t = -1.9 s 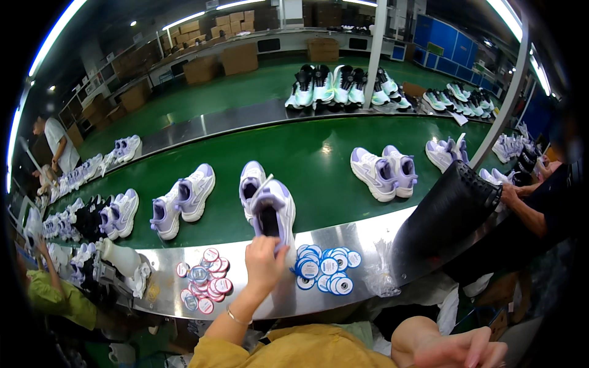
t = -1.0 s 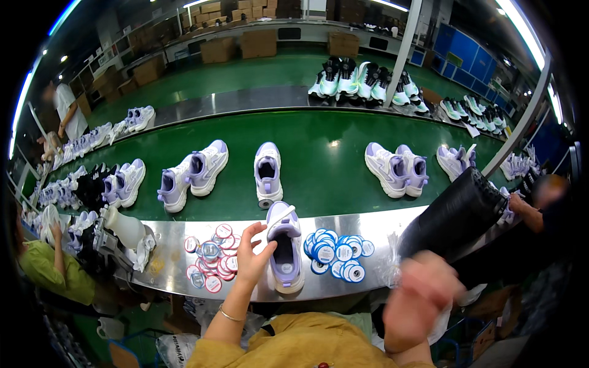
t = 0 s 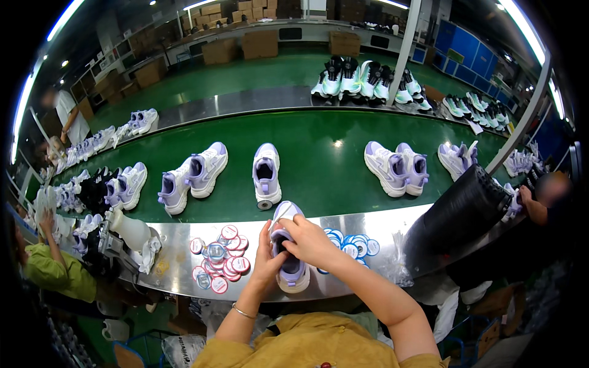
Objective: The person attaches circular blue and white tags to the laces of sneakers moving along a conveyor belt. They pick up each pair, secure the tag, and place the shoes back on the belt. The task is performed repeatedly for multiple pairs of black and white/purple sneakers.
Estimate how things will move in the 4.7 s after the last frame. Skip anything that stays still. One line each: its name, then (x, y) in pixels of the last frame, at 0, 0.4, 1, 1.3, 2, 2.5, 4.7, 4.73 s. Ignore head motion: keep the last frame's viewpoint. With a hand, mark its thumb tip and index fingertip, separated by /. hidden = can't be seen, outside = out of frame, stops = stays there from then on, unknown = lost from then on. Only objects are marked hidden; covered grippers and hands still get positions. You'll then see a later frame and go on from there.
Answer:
white and purple sneaker: (290, 247) (291, 245) (291, 247) (284, 251) (278, 249) (279, 246) (287, 172) (287, 172)
left hand: (289, 253)/(271, 222) (291, 256)/(267, 220) (282, 254)/(284, 242) (258, 255)/(258, 247) (247, 254)/(245, 246) (248, 245)/(247, 237) (394, 275)/(401, 260) (394, 274)/(401, 260)
right hand: (288, 242)/(282, 223) (286, 257)/(282, 252) (309, 218)/(303, 212) (295, 234)/(292, 228) (283, 267)/(279, 257) (304, 261)/(298, 253) (414, 196)/(415, 191) (417, 195)/(418, 190)

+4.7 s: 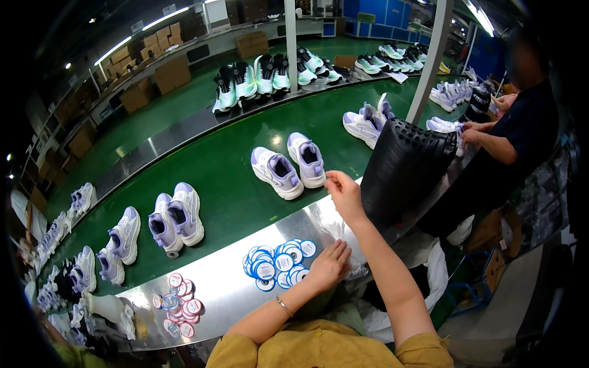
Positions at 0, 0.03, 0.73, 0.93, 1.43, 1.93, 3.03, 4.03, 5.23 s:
round blue and white tag: (307, 248) (307, 248) (317, 241) (315, 237) (315, 238) (310, 237) (302, 245) (276, 221) hidden
thin clear plastic fastener: (327, 188) (328, 187) (347, 222) (339, 231) (321, 230) (318, 232) (302, 229) (290, 196) (274, 182)
left hand: (347, 265)/(349, 249) (348, 265)/(349, 248) (316, 241)/(313, 232) (317, 235)/(314, 228) (312, 234)/(313, 232) (306, 232)/(304, 234) (300, 229)/(300, 227) (274, 191)/(277, 192) (273, 189)/(276, 187)
right hand: (331, 181)/(330, 175) (333, 180)/(332, 174) (347, 227)/(345, 223) (339, 235)/(339, 231) (319, 234)/(318, 231) (321, 234)/(324, 229) (306, 232)/(305, 229) (303, 195)/(302, 193) (278, 183)/(274, 179)

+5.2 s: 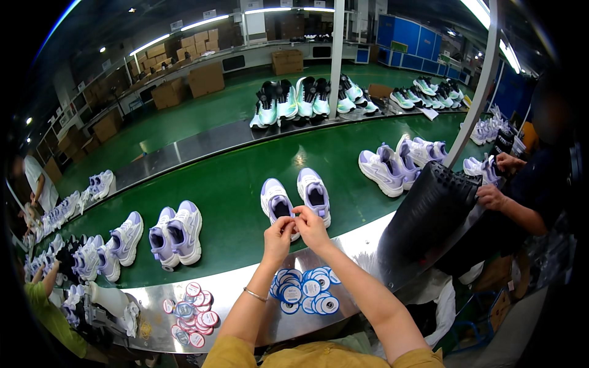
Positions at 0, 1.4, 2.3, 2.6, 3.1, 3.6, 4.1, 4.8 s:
round blue and white tag: (334, 276) (334, 276) (334, 276) (334, 276) (334, 276) (334, 276) (350, 264) (352, 250)
thin clear plastic fastener: (293, 215) (281, 223) hidden hidden hidden hidden hidden hidden
thin clear plastic fastener: hidden hidden hidden hidden (366, 243) (385, 219) (383, 238) (359, 249)
left hand: (291, 223)/(294, 221) (279, 229)/(279, 220) (307, 253)/(307, 247) (366, 285)/(369, 274) (376, 286)/(380, 270) (370, 278)/(374, 263) (350, 263)/(346, 255) (350, 250)/(349, 241)
right hand: (297, 218)/(294, 212) (283, 227)/(284, 226) (365, 245)/(366, 244) (356, 249)/(360, 248) (366, 238)/(365, 237) (391, 212)/(390, 211) (384, 240)/(383, 239) (360, 252)/(361, 251)

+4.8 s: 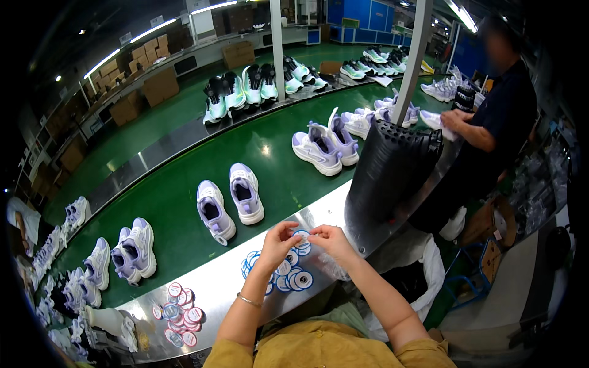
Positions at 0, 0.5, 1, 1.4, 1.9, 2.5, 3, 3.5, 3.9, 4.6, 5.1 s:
white and purple sneaker: (316, 153) (316, 153) (316, 153) (316, 153) (316, 153) (312, 147) (301, 156) (297, 161) (286, 161) stops
white and purple sneaker: (340, 144) (340, 144) (340, 144) (340, 144) (340, 144) (339, 140) (325, 153) (311, 154) stops
round blue and white tag: (300, 237) (303, 230) (306, 232) (308, 242) (326, 232) (359, 233) (355, 234) (335, 209) (320, 191) hidden hidden
thin clear plastic fastener: (309, 235) (304, 232) (305, 227) (306, 233) (320, 223) (358, 230) (355, 230) (317, 203) (307, 191) (290, 193) (290, 183)
left hand: (300, 237)/(298, 228) (295, 230)/(303, 231) (302, 233)/(309, 229) (301, 235)/(304, 233) (315, 219)/(313, 223) (342, 160)/(334, 151) (317, 179)/(310, 175) (295, 196)/(285, 190) (293, 194)/(290, 193) (285, 193)/(287, 195) (289, 191)/(290, 191)
right hand: (310, 238)/(312, 237) (306, 238)/(307, 233) (311, 230)/(312, 229) (311, 237)/(311, 236) (327, 229)/(327, 231) (357, 232)/(357, 235) (353, 232)/(354, 235) (322, 206)/(322, 207) (315, 185)/(317, 186) (293, 195)/(294, 194) (296, 183)/(291, 175)

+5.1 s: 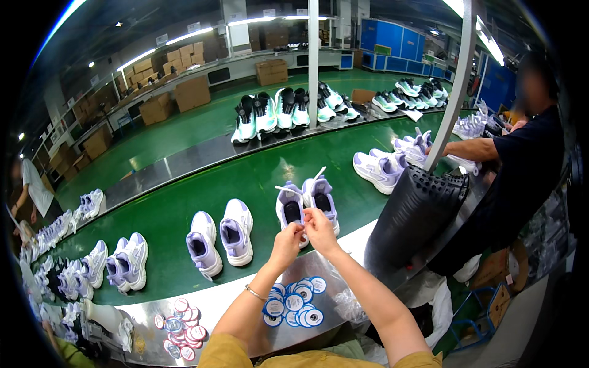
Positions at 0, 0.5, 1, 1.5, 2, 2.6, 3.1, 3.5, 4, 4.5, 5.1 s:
white and purple sneaker: (291, 212) (291, 212) (291, 212) (291, 212) (282, 216) (282, 218) stops
thin clear plastic fastener: (303, 222) (304, 224) (295, 226) (289, 227) hidden hidden hidden hidden hidden hidden hidden
left hand: (301, 231)/(302, 230) (298, 229)/(299, 230) (290, 230)/(293, 227) (289, 233)/(291, 221) (275, 222)/(267, 212) (286, 213)/(288, 205) (274, 231)/(285, 222) (281, 231)/(272, 211) (288, 237)/(269, 216) (280, 243)/(271, 216) (291, 245)/(275, 218)
right hand: (310, 222)/(306, 213) (310, 221)/(311, 215) (298, 224)/(300, 223) (290, 230)/(292, 228) (289, 228)/(289, 223) (288, 224)/(295, 221) (294, 220)/(294, 219) (287, 231)/(279, 221) (283, 239)/(284, 233) (304, 228)/(301, 218) (301, 234)/(291, 225)

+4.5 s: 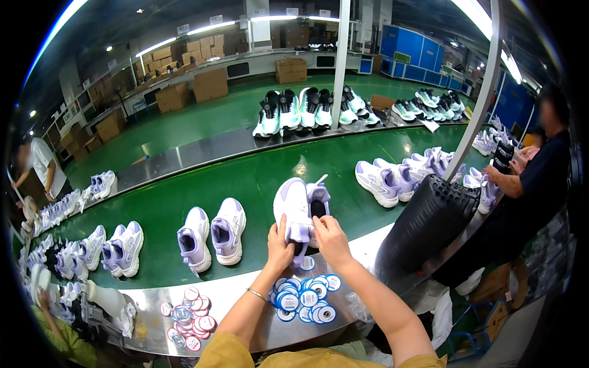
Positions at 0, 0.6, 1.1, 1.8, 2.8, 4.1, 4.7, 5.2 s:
white and purple sneaker: (294, 219) (295, 217) (296, 217) (297, 217) (284, 215) (259, 221) stops
white and purple sneaker: (318, 208) (318, 208) (318, 208) (318, 208) (318, 208) (299, 211) stops
left hand: (291, 244)/(285, 215) (302, 247)/(289, 218) (303, 249)/(284, 224) (304, 247)/(290, 232) (279, 238)/(274, 229) (291, 224)/(286, 209) (290, 231)/(289, 217) (291, 231)/(285, 217)
right hand: (319, 230)/(317, 220) (315, 236)/(306, 226) (318, 241)/(302, 231) (318, 252)/(303, 242) (320, 239)/(316, 225) (304, 255)/(302, 240) (310, 225)/(307, 217) (297, 234)/(295, 226)

